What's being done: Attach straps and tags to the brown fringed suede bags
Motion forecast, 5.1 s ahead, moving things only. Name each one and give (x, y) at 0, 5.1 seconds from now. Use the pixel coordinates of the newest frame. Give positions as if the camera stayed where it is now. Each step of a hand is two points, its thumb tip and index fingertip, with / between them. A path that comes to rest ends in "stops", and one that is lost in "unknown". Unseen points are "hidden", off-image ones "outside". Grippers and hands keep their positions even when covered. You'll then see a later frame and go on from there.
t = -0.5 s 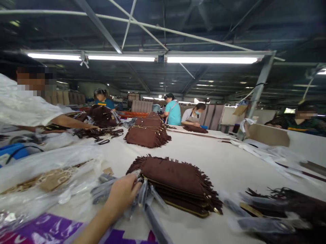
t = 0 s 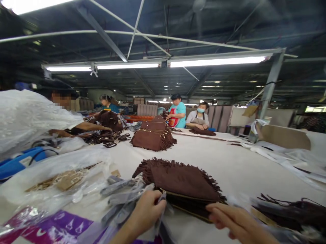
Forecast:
brown fringed suede bag: (179, 182) (201, 194)
left hand: (160, 200)/(159, 209) (141, 171)/(144, 169)

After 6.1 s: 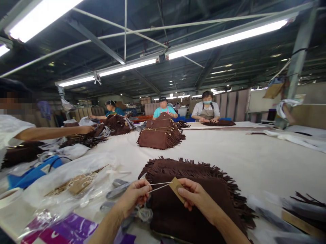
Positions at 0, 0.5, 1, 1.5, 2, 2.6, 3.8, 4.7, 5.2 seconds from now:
brown fringed suede bag: (199, 203) (199, 203) (199, 203) (199, 203) (199, 203) (199, 203) (178, 189) (160, 203) (155, 199)
kraft paper tag with string: (178, 189) (176, 201) (181, 199) (176, 198) (183, 192) (215, 240) hidden (174, 241) (169, 237)
left hand: (153, 188)/(150, 193) (159, 185)/(158, 186) (175, 199)/(182, 202) unknown
right hand: (176, 189)/(172, 186) (181, 198)/(173, 201) (176, 195)/(175, 197) (178, 196)/(176, 193) (187, 188)/(187, 189) (200, 187)/(197, 193) (178, 235)/(179, 241) (152, 210)/(155, 215) (148, 211)/(151, 216)

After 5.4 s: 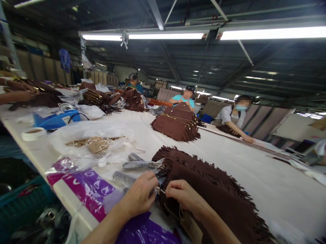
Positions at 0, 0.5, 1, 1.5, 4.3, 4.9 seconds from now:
brown fringed suede bag: (206, 198) (205, 192) (203, 192) (205, 196) (223, 201) (223, 201)
kraft paper tag with string: (191, 228) (193, 223) (185, 214) hidden (166, 174) (167, 178)
left hand: (152, 193)/(157, 193) (150, 192)/(155, 192) (150, 189)/(156, 191) (158, 195)/(158, 197) (158, 168)/(157, 167) (166, 175)/(165, 173)
right hand: (168, 195)/(170, 200) (169, 193)/(169, 197) (162, 188)/(164, 192) (164, 194)/(163, 200) (174, 172)/(173, 177) (171, 177)/(169, 182)

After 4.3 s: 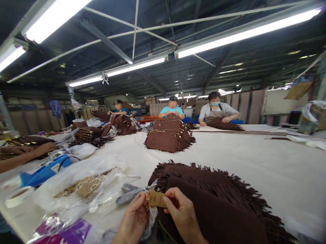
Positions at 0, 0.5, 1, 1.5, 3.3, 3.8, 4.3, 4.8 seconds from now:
brown fringed suede bag: (216, 213) (216, 213) (216, 213) (216, 213) (216, 213) (216, 233) (222, 238) (211, 232)
kraft paper tag with string: (157, 199) (159, 204) outside stops
left hand: (148, 195)/(146, 195) (155, 201)/(155, 199) (100, 231)/(108, 223) (93, 216)/(101, 203) outside outside (181, 213)/(182, 221) (182, 200)/(179, 210)
right hand: (162, 195)/(165, 200) (161, 201)/(162, 208) unknown

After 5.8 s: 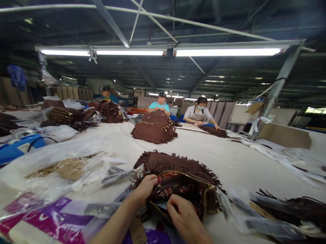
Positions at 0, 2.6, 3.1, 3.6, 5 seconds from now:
brown fringed suede bag: (178, 186) hidden (183, 191) (188, 191) (190, 191)
plastic-wrapped coiled strap with clasp: hidden hidden (124, 193) (126, 191) (134, 188)

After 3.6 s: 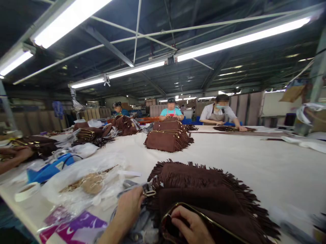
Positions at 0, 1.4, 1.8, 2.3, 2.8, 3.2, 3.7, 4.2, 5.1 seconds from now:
brown fringed suede bag: (206, 210) (208, 210) (211, 211) (215, 212) (220, 213) (217, 215) (214, 213) (212, 212) (211, 211)
plastic-wrapped coiled strap with clasp: (140, 207) (146, 203) (141, 207) (156, 218) (151, 205) (149, 204) stops
left hand: (140, 196)/(142, 197) (163, 197)/(169, 193) (167, 207)/(178, 195) (163, 182)/(165, 188) (189, 222)/(191, 228) (183, 208)/(183, 217) (179, 199)/(178, 206) (180, 207)/(178, 206) (179, 209)/(177, 207)
right hand: (172, 219)/(172, 226) (170, 201)/(173, 212) (171, 200)/(173, 206) (177, 200)/(178, 205) (189, 192)/(188, 197) (196, 189)/(191, 188) (186, 197)/(183, 197) (181, 202)/(182, 208) (179, 203)/(182, 210)

